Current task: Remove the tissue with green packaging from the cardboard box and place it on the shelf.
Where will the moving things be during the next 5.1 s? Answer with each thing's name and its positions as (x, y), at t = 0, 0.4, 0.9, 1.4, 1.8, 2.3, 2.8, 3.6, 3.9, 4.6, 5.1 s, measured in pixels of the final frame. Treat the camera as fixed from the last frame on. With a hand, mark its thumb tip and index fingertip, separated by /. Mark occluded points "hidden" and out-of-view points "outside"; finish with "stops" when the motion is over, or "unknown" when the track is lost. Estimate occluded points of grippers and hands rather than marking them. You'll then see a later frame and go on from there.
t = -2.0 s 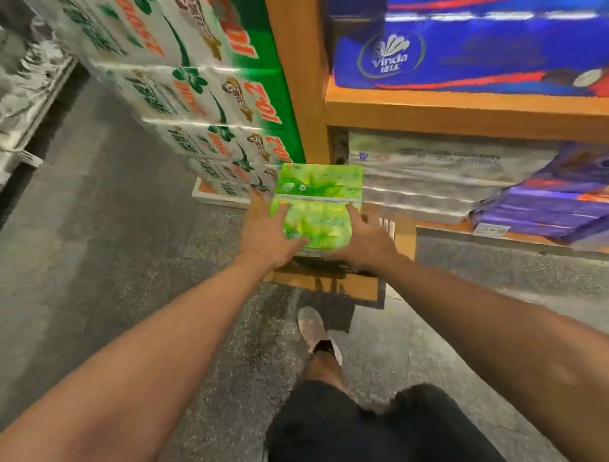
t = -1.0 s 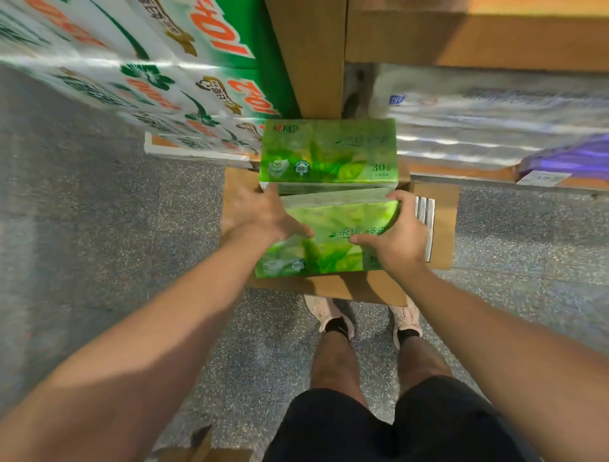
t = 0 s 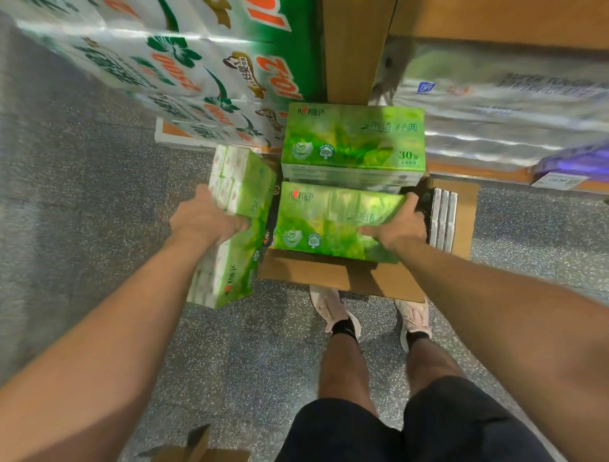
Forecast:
green tissue pack: (231, 227) (245, 238) (247, 239) (107, 311) hidden hidden hidden hidden hidden hidden hidden
green tissue pack: (338, 223) (334, 230) (335, 247) (290, 253) hidden hidden hidden hidden hidden hidden hidden
left hand: (250, 222)/(209, 198) (262, 233)/(226, 213) (264, 242)/(235, 219) (132, 305)/(73, 263) unknown
right hand: (359, 228)/(402, 203) (342, 245)/(361, 198) (342, 261)/(355, 219) (293, 267)/(264, 224) unknown

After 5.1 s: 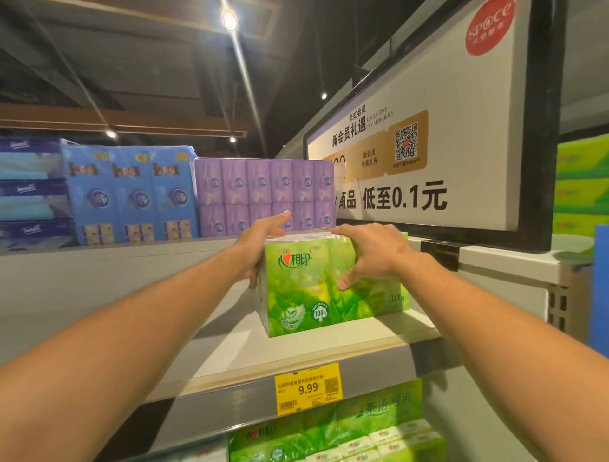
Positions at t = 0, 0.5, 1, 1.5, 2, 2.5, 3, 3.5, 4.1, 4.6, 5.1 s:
green tissue pack: (337, 282) (346, 279) (348, 278) (359, 291) stops
left hand: (289, 214)/(291, 236) (297, 215)/(300, 235) (295, 217)/(298, 235) (339, 222)/(322, 203) unknown
right hand: (333, 290)/(329, 229) (349, 289)/(339, 231) (345, 288)/(337, 231) (359, 305)/(374, 230) unknown

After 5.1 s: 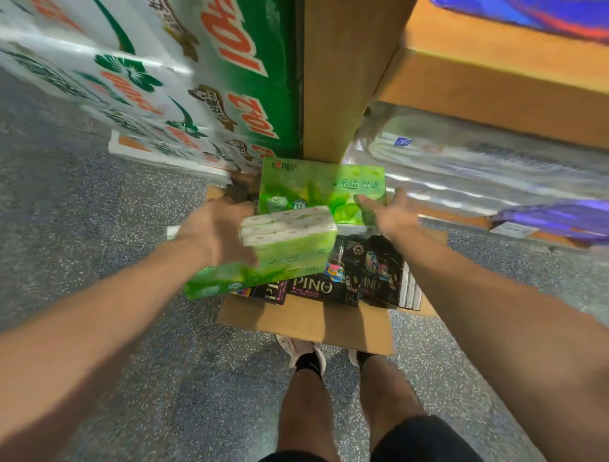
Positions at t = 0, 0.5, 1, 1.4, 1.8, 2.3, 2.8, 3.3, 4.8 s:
green tissue pack: (257, 252) (275, 253) (273, 256) (272, 258) (179, 330) hidden hidden hidden hidden
green tissue pack: (322, 193) (322, 200) (319, 213) (320, 216) (298, 296) hidden hidden hidden hidden
left hand: (258, 266)/(246, 237) (267, 279)/(277, 229) (264, 286)/(277, 230) (262, 291)/(270, 239) (159, 418)/(158, 297) unknown
right hand: (357, 194)/(389, 194) (341, 241)/(388, 206) (324, 223)/(351, 186) (332, 240)/(338, 208) (308, 252)/(317, 198) unknown

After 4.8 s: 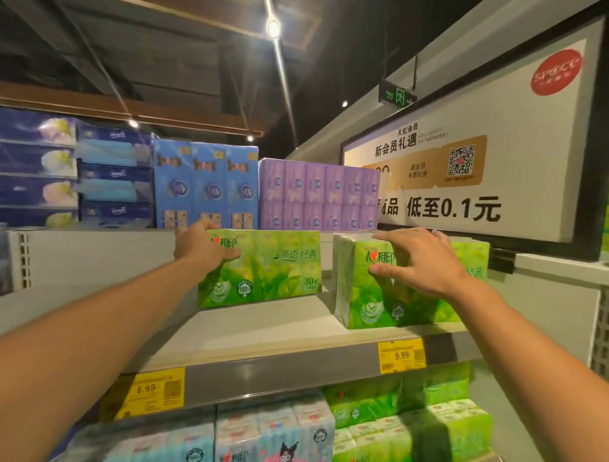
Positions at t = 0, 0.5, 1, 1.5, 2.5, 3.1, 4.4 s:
green tissue pack: (260, 268) (301, 265) (327, 265) (327, 264) hidden hidden hidden
green tissue pack: (417, 283) (430, 284) (433, 284) (434, 283) (438, 275) stops
left hand: (242, 254)/(218, 235) (273, 214)/(276, 233) (323, 210)/(336, 233) (321, 213)/(327, 230) unknown
right hand: (370, 263)/(372, 234) (390, 264)/(390, 234) (395, 266)/(393, 236) (396, 265)/(393, 235) unknown

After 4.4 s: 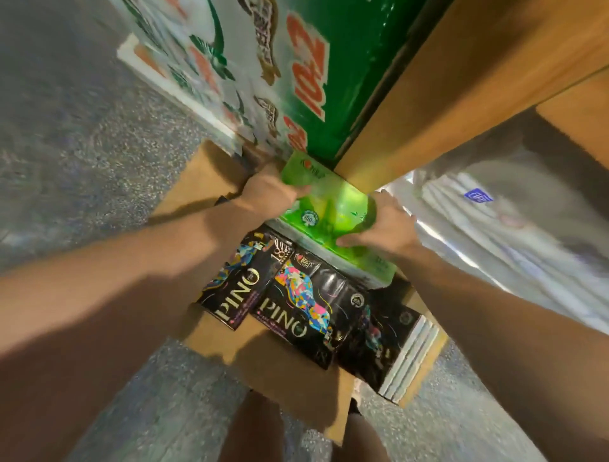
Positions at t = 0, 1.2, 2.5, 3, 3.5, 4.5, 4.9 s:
green tissue pack: (335, 217) (347, 241) hidden hidden hidden hidden hidden
black PINO tissue pack: (243, 276) (225, 271) hidden hidden hidden hidden hidden
left hand: (312, 188)/(285, 177) (236, 263)/(201, 233) unknown
right hand: (331, 240)/(365, 202) (335, 265)/(366, 213) unknown

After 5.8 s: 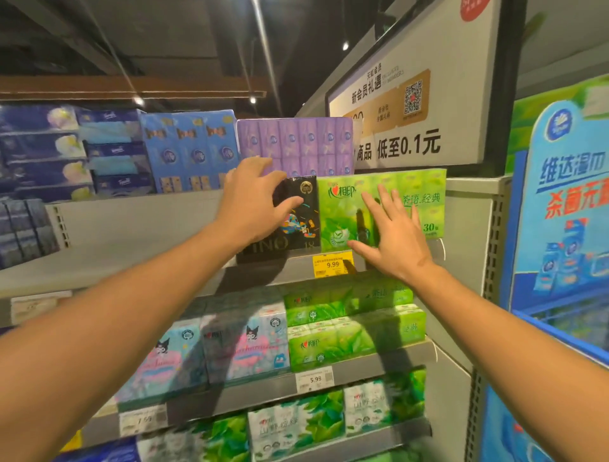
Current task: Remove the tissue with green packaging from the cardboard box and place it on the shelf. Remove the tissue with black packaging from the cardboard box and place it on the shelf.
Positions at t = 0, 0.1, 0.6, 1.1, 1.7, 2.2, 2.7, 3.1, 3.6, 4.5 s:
left hand: (299, 199)/(281, 178) (328, 235)/(313, 207) unknown
right hand: (348, 239)/(365, 189) (358, 263)/(380, 212) unknown

